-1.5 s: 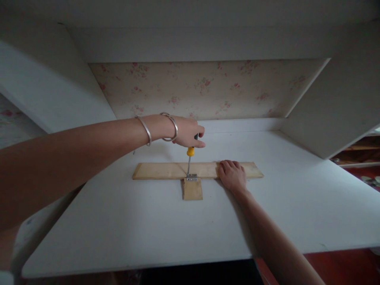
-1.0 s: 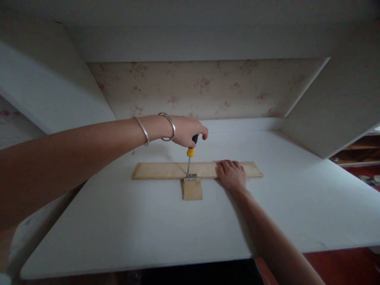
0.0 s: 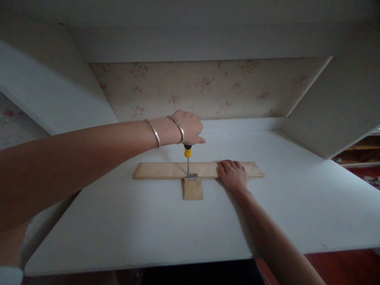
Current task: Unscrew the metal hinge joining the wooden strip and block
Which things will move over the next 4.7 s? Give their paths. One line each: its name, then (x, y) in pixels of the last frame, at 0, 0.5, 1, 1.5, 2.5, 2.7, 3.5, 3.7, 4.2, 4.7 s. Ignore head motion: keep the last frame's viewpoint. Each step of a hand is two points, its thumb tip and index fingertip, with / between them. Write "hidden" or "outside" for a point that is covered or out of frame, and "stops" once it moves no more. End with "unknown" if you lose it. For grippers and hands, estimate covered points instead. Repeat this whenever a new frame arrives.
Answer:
left hand: (203, 143)/(196, 135) (199, 144)/(196, 134) (196, 149)/(201, 140) (195, 146)/(198, 141) (201, 144)/(195, 136) (195, 150)/(198, 141) (195, 150)/(198, 142) (199, 144)/(195, 137) (197, 148)/(197, 139) (193, 152)/(198, 142)

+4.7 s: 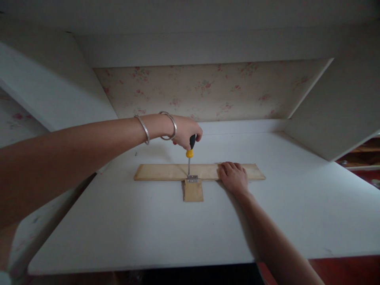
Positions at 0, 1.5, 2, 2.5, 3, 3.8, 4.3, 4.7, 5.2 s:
yellow and black screwdriver: (189, 153) (183, 151) (184, 149) (169, 143) (151, 165) (143, 171) (140, 168) (131, 164) (131, 162)
small metal screw: (189, 175) (188, 175) (188, 175) (188, 175) (186, 175) (184, 175) (178, 163) (161, 161) (144, 159)
left hand: (192, 154)/(198, 143) (184, 138)/(177, 139) (183, 133)/(182, 135) (165, 132)/(154, 137) (140, 163)/(140, 175) (132, 172)/(133, 183) (129, 172)/(131, 181) (122, 170)/(125, 178) (122, 169)/(125, 176)
right hand: (223, 168)/(222, 166) (222, 168)/(222, 167) (222, 168)/(222, 166) (207, 166)/(208, 170) (186, 172)/(192, 174) (188, 173)/(187, 176) (179, 162)/(178, 162) (152, 158)/(152, 157) (161, 154)/(161, 153)

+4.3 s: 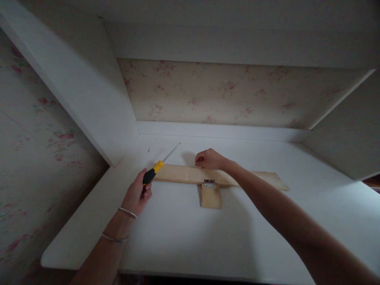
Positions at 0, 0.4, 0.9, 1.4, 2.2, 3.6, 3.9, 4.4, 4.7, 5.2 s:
yellow and black screwdriver: (159, 166) (150, 161) (150, 159) (165, 136) (231, 158) (236, 165) (232, 165) stops
small metal screw: (197, 165) (177, 161) (158, 157) stops
left hand: (148, 170)/(149, 180) (140, 167)/(143, 176) (142, 166)/(143, 173) (151, 144)/(149, 151) (245, 127)/(231, 136) (248, 153)/(238, 143) (244, 148)/(234, 144) (240, 157)/(240, 152) (236, 159)/(234, 150) (239, 163)/(240, 153)
right hand: (198, 164)/(195, 164) (167, 156)/(167, 155) (178, 153)/(177, 152) (239, 166)/(236, 165) (240, 175)/(236, 173) stops

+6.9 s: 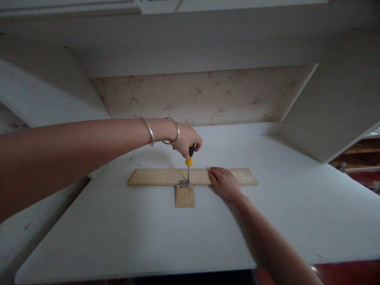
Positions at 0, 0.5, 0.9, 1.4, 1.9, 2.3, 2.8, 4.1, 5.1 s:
left hand: (191, 161)/(196, 153) (193, 159)/(198, 153) (191, 161)/(198, 153) (200, 155)/(197, 149) (197, 152)/(192, 148) (193, 156)/(195, 151) (201, 152)/(195, 146) (200, 158)/(192, 149) (193, 161)/(198, 150)

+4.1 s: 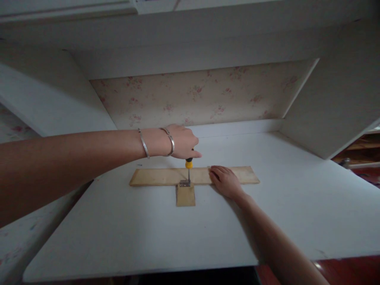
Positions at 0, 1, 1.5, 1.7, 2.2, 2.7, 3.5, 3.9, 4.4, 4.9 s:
left hand: (200, 158)/(192, 149) (193, 161)/(198, 149) (195, 162)/(197, 152) (195, 160)/(191, 154) (199, 158)/(194, 150) (192, 165)/(198, 153) (199, 159)/(197, 147) (196, 164)/(198, 151) (186, 165)/(194, 158) (194, 160)/(194, 152)

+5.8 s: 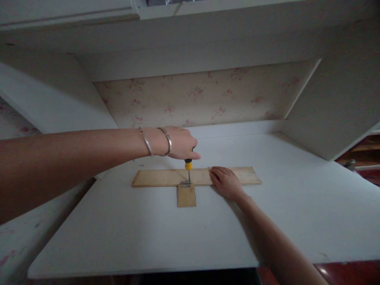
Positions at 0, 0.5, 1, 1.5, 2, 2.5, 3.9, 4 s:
left hand: (199, 158)/(189, 150) (192, 165)/(198, 152) (189, 166)/(199, 157) (193, 164)/(194, 152) (185, 163)/(194, 158) (188, 164)/(190, 157) (190, 163)/(188, 153) (190, 165)/(193, 151)

